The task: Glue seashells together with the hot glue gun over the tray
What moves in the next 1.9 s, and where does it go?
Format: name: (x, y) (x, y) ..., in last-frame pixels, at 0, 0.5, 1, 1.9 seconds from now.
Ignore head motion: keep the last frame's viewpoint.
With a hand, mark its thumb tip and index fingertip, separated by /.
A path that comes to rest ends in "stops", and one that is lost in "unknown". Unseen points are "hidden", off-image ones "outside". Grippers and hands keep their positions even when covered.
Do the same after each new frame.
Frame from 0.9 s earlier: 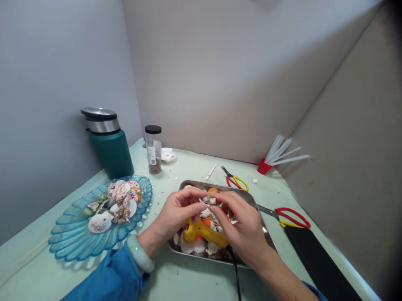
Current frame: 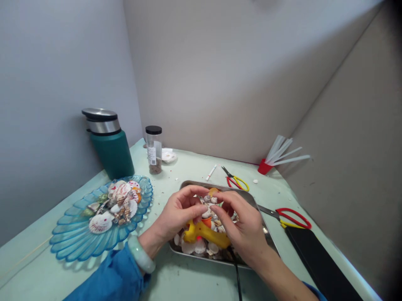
left hand: (208, 207)/(208, 194) (206, 206)/(209, 198) (209, 207)/(206, 191) (209, 205)/(204, 205)

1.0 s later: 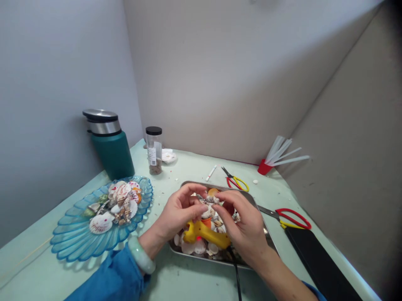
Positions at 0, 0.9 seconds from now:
left hand: (209, 207)/(206, 192) (209, 205)/(204, 205)

